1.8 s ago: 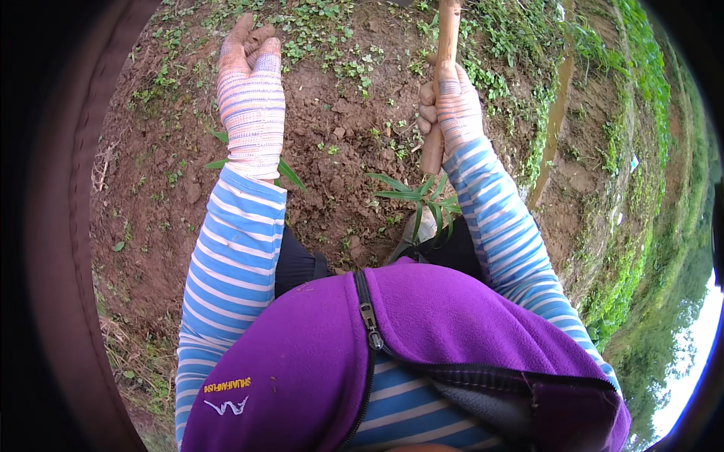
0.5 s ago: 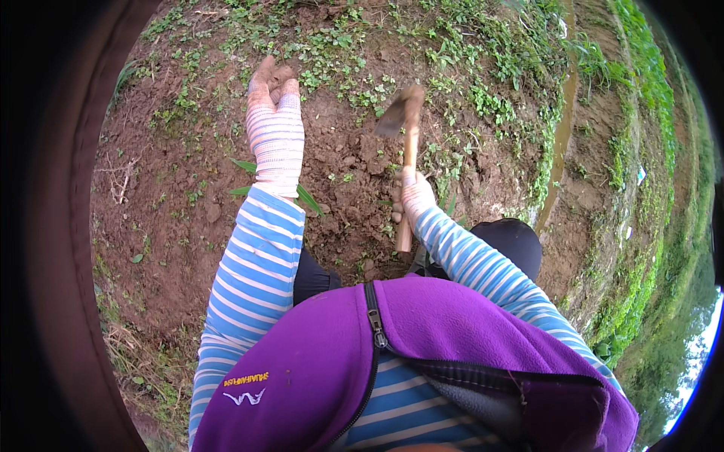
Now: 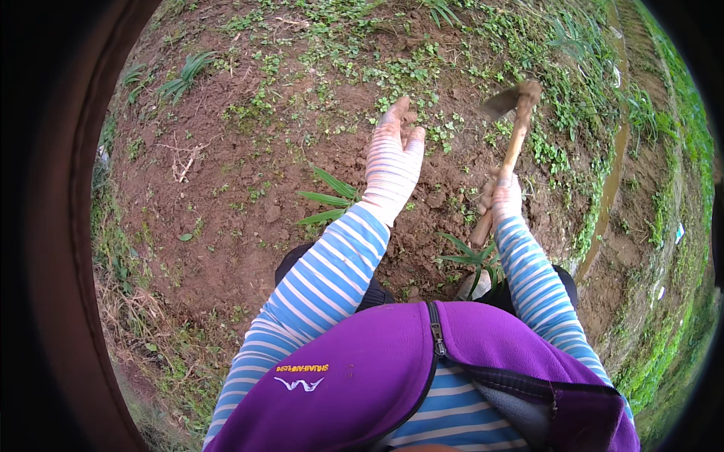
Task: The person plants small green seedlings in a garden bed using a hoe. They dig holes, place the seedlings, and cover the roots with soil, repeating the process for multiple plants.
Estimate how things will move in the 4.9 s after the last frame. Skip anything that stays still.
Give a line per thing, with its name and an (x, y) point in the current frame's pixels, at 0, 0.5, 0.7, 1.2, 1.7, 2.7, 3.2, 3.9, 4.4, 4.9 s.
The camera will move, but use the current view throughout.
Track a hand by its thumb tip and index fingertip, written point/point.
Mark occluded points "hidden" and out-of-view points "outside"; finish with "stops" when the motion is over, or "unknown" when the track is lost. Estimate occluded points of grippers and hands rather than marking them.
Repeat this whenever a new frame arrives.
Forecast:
short wooden-handled hoe: (516, 141) (534, 142) (499, 192) (515, 168) (484, 157) (504, 168) (554, 147) (529, 150) (552, 146) (575, 151)
left hand: (417, 133)/(406, 101) (393, 115)/(378, 93) (404, 115)/(389, 94) (447, 229)/(445, 214) (455, 285)/(474, 259) (444, 288)/(455, 268) (454, 292)/(475, 266) (441, 286)/(460, 268) (440, 285)/(454, 270) (436, 283)/(448, 268)
right hand: (499, 167)/(485, 179) (528, 172)/(510, 181) (505, 196)/(497, 218) (518, 195)/(511, 213) (496, 204)/(495, 211) (517, 219)/(514, 229) (554, 185)/(541, 198) (536, 192)/(532, 203) (547, 184)/(540, 194) (577, 187)/(566, 205)

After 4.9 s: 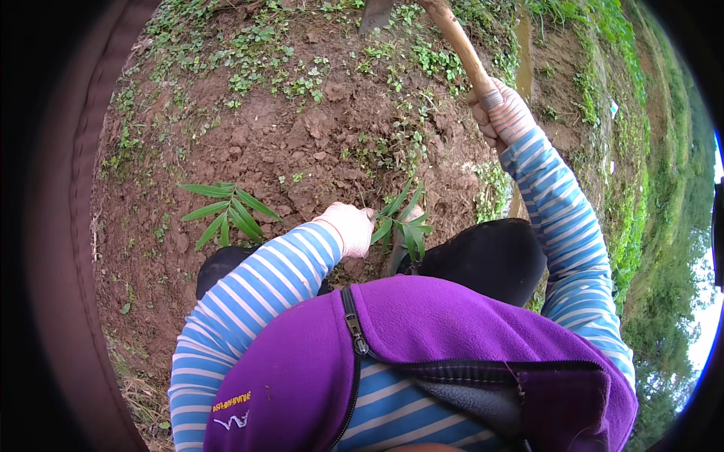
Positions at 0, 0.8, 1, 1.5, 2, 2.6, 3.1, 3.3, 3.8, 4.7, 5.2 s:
short wooden-handled hoe: (462, 43) (417, 104) (491, 143) (411, 123) (487, 49) (503, 61) (476, 107) (488, 72) (499, 79) (449, 199) (454, 206)
left hand: (358, 242)/(365, 220) (355, 259)/(348, 246) (350, 257)/(338, 250) (358, 250)/(338, 238) (351, 237)/(345, 229) (345, 363)/(338, 330) (353, 393)/(352, 371) (350, 396)/(351, 375) (350, 398)/(352, 376) (345, 404)/(347, 379) (342, 406)/(345, 383)
right hand: (477, 82)/(471, 105) (457, 141)/(464, 155) (518, 171)/(524, 179) (457, 151)/(464, 156) (505, 86)/(505, 102) (511, 110)/(497, 121) (486, 141)/(475, 159) (482, 103)/(466, 116) (499, 110)/(483, 124) (451, 217)/(432, 237) (450, 226)/(430, 238)

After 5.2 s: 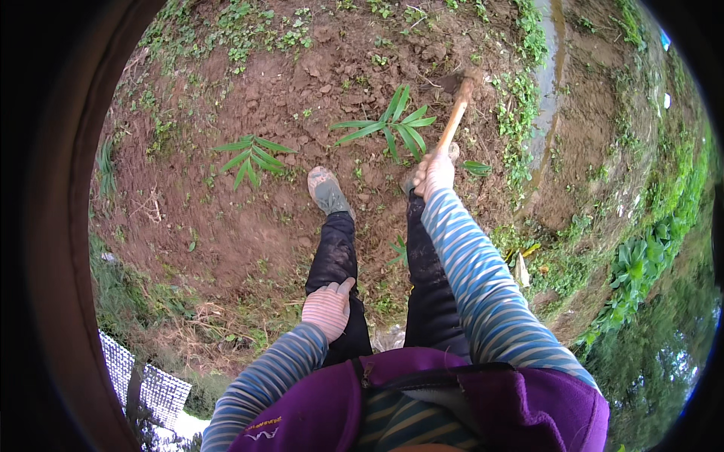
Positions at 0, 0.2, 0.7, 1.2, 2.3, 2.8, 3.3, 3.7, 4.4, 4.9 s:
short wooden-handled hoe: (454, 121) (440, 130) (421, 148) (427, 176) (533, 104) (526, 111) (544, 107) (513, 130) (541, 121) (542, 159)
left hand: (345, 299)/(350, 280) (343, 299)/(349, 279) (342, 300)/(349, 282) (343, 300)/(349, 281) (339, 295)/(347, 278) (332, 290)/(340, 272) (322, 279)/(330, 264) (338, 284)/(346, 267) (342, 273)/(349, 258) (343, 269)/(349, 254)
right hand: (451, 140)/(432, 152) (436, 160)/(418, 175) (422, 171)/(402, 189) (431, 204)/(413, 223) (510, 132)/(487, 139) (499, 152)/(473, 157) (533, 138)/(508, 144) (509, 146)/(484, 150) (533, 149)/(513, 156) (543, 175)/(526, 183)

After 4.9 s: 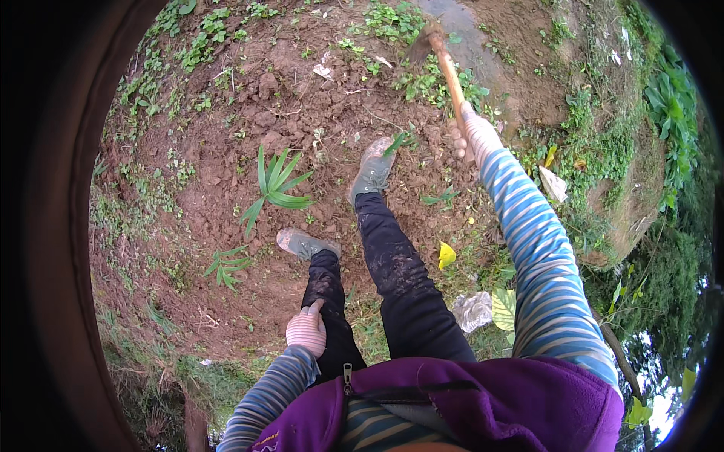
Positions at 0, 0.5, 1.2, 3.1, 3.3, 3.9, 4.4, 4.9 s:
short wooden-handled hoe: (451, 81) (453, 116) (456, 122) (467, 111) (482, 121) (438, 146) (430, 14) (405, 12)
left hand: (319, 316)/(320, 301) (322, 317)/(324, 301) (316, 314)/(318, 299) (322, 319)/(325, 304) (321, 320)/(324, 305) (323, 322)/(326, 307) (330, 327)/(331, 310) (335, 326)/(335, 308)
right hand: (466, 99)/(454, 122) (459, 141)/(445, 163) (467, 147)/(452, 165) (471, 153)/(451, 169) (477, 141)/(452, 150) (434, 166)/(415, 184) (428, 37)/(408, 53) (424, 38)/(405, 63)

